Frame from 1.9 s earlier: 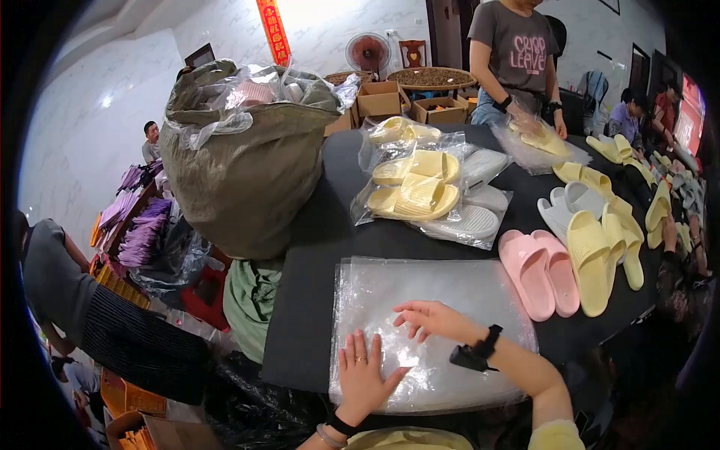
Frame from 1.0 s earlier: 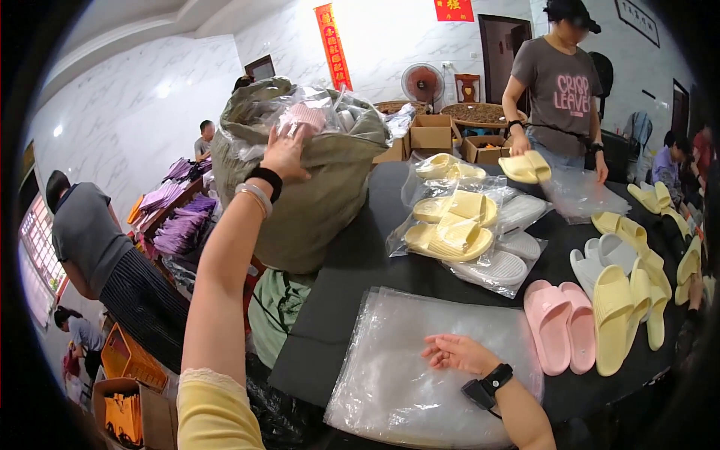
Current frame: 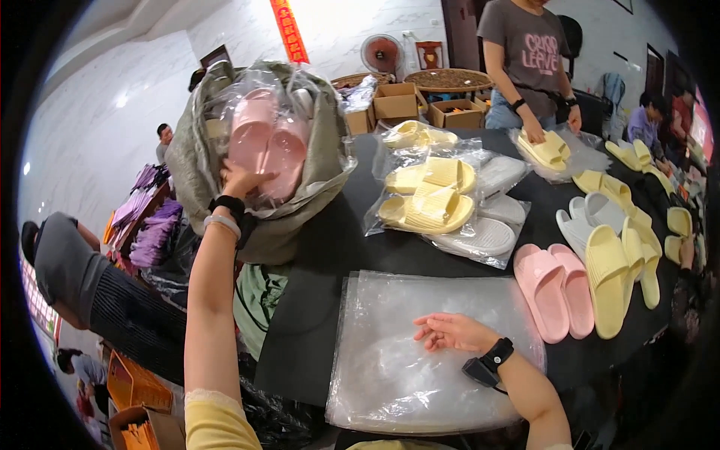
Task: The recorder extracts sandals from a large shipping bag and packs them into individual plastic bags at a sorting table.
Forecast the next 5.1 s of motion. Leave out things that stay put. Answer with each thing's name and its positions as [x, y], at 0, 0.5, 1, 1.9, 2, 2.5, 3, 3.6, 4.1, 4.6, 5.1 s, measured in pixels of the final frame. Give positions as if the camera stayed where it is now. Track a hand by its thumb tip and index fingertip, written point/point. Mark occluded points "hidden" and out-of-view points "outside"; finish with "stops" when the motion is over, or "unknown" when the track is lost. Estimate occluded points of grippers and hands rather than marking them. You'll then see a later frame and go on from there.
bagged pink sandals: [268, 144] [280, 138] [367, 116] [432, 158] stops
bagged light gray sandals: hidden hidden hidden [308, 166] [298, 162] [328, 122] [479, 170] [570, 206] stops
bagged large yellow sandals: hidden hidden [246, 147] [246, 147] [246, 147] [246, 147] [246, 147] [246, 147] [248, 154] [284, 130] [400, 154]
left hand: [273, 172]/[228, 154] [274, 160]/[262, 165] [357, 161]/[350, 140] [303, 194]/[285, 194] [289, 186]/[277, 192] [305, 142]/[291, 135] [460, 215]/[474, 188] [254, 132]/[245, 144] [222, 144]/[230, 147] [308, 152]/[308, 159] [443, 201]/[437, 178]

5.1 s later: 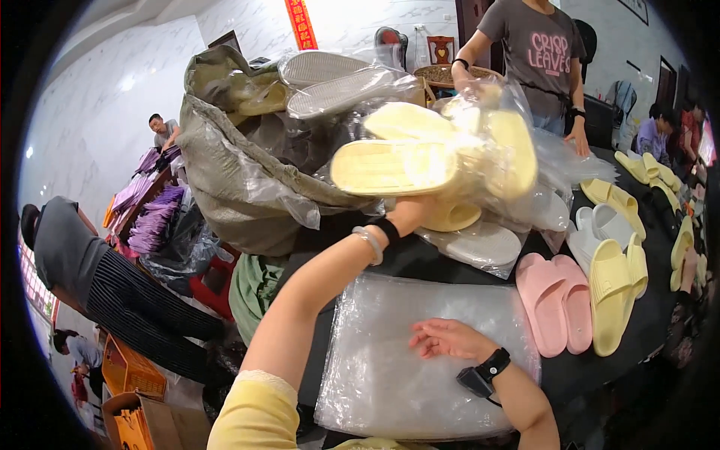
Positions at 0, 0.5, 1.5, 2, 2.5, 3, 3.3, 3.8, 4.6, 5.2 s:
large green woven sack: [264, 163] [264, 163] [264, 163] [264, 163] [264, 163] [247, 161] [247, 164] [257, 161] [257, 161] [258, 151]
bagged large yellow sandals: [399, 152] [439, 155] [454, 178] stops
pair of pale yellow sandals: [506, 152] [538, 189] [538, 199] stops
clear plastic bag: [495, 141] [535, 184] [536, 200] stops
bagged black sandals: [309, 144] [309, 144] [356, 155] [402, 160] [391, 184] [384, 226] stops
bagged light gray sandals: [335, 84] [335, 84] [335, 84] [335, 84] [335, 84] [335, 84] [335, 84] [327, 130] [519, 176] [520, 185]
left hand: [442, 201]/[437, 178] [480, 197]/[467, 189] [342, 185]/[334, 178] [465, 170]/[459, 149] [456, 191]/[442, 161] [303, 229]/[291, 223] [304, 240]/[300, 233] [377, 139]/[356, 104] [473, 201]/[505, 195] [327, 165]/[324, 157]
right hand: [429, 326]/[414, 329] [427, 325]/[412, 329] [436, 318]/[421, 320] [448, 310]/[434, 312] [434, 324]/[419, 326] [429, 325]/[412, 327] [430, 324]/[414, 326] [429, 327]/[415, 330] [427, 325]/[413, 328] [437, 321]/[423, 325]

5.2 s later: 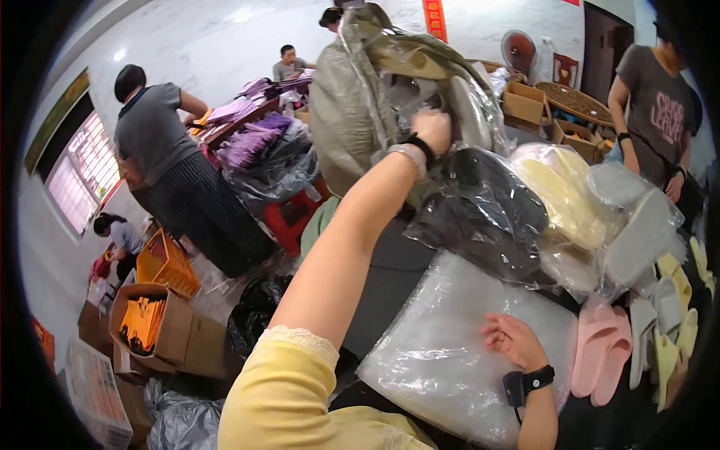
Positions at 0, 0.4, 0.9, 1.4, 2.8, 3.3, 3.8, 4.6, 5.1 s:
large green woven sack: [388, 107] [367, 108] [392, 116] stops
pair of black sandals: [391, 140] [391, 140] [391, 140] [391, 140] [391, 140] [391, 140] [373, 125] [475, 81] [467, 345]
clear plastic bag: [391, 140] [391, 140] [391, 140] [391, 140] [391, 140] [391, 140] [373, 125] [470, 91] [471, 340]
left hand: [451, 141]/[450, 134] [323, 114]/[313, 96] [345, 96]/[335, 87] [364, 123]/[347, 124] [560, 173]/[579, 137] [399, 190]/[386, 154] [399, 148]/[374, 152] [443, 97]/[444, 95] [444, 297]/[449, 287]
right hand: [500, 319]/[486, 319] [493, 317]/[478, 316] [501, 319]/[485, 318] [502, 320]/[486, 318] [493, 321]/[477, 319] [497, 320]/[481, 319] [481, 313]/[465, 312] [491, 326]/[477, 317] [525, 326]/[507, 314]

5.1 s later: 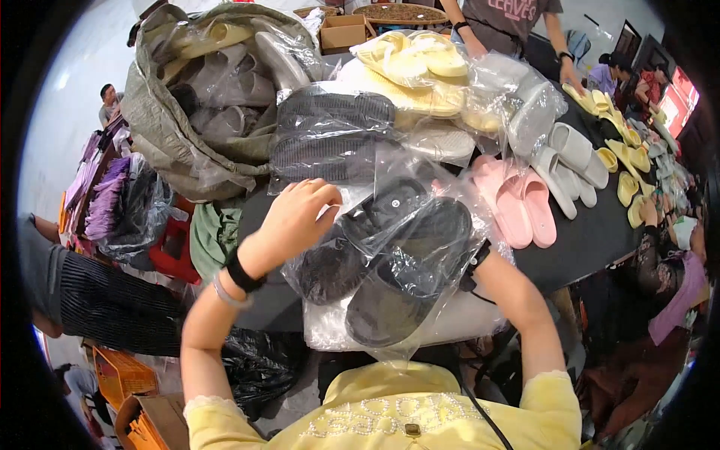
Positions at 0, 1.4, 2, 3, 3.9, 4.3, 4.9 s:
pair of black sandals: [388, 256] [409, 246] [400, 262] [400, 262] [398, 262] [393, 261] [465, 256]
clear plastic bag: [388, 250] [421, 245] [415, 254] [409, 247] [416, 245] [404, 252] [413, 251]
left hand: [337, 223]/[336, 212] [327, 305]/[321, 298] [348, 310]/[320, 276] [364, 314]/[334, 279] [364, 313]/[333, 278] [367, 314]/[333, 279] [383, 318]/[344, 279]
right hand: [431, 211]/[408, 210] [480, 231]/[486, 207] [486, 222]/[489, 206] [451, 269]/[438, 239] [455, 285]/[437, 251] [401, 285]/[391, 253] [482, 261]/[480, 254]

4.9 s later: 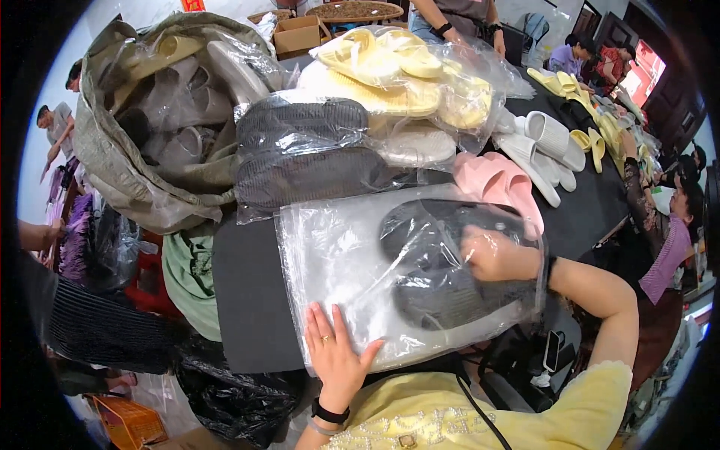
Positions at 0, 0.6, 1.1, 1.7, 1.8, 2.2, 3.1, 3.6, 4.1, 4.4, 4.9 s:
pair of black sandals: [456, 264] [569, 187] [393, 314] [396, 310] [367, 319] [407, 280] [512, 215] [560, 218] [527, 188] [538, 171] [550, 187]
pair of pink sandals: [498, 189] [498, 189] [498, 189] [498, 189] [498, 189] [498, 189] [498, 189] [498, 189] [497, 146] [507, 136] [496, 146]
left hand: [381, 341]/[334, 308] [380, 345]/[327, 312] [368, 347]/[347, 316] [369, 338]/[339, 311] [373, 345]/[348, 320] [380, 342]/[332, 312] stops
right hand: [474, 267]/[471, 260] [612, 205]/[617, 166] [404, 326]/[405, 312] [431, 309]/[426, 299] [395, 311]/[390, 302] [434, 272]/[433, 262] [507, 230]/[498, 218] [537, 214]/[529, 201] [520, 193]/[518, 186] [541, 172]/[540, 162] [549, 174]/[551, 164]

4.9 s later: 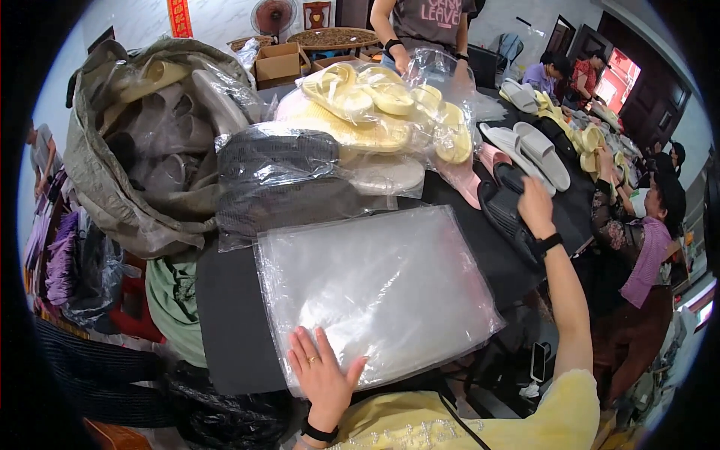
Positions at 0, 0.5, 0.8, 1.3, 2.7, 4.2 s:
pair of pale yellow sandals: [443, 126] [448, 110] [529, 103] [409, 303] [409, 303] [502, 244]
clear plastic bag: [446, 128] [450, 113] [531, 97] [390, 294] [370, 303] [363, 301]
pair of black sandals: [512, 208] [499, 218] stops
left hand: [363, 360]/[316, 332] [366, 359]/[320, 332] [364, 361]/[318, 333] [363, 359]/[318, 331] [298, 364]/[291, 364] [346, 365]/[310, 335]
right hand: [523, 193]/[524, 182] [476, 125]/[470, 127] [562, 111]/[581, 99] [471, 213]/[448, 176] [483, 206]/[462, 218] [525, 238]/[525, 236]

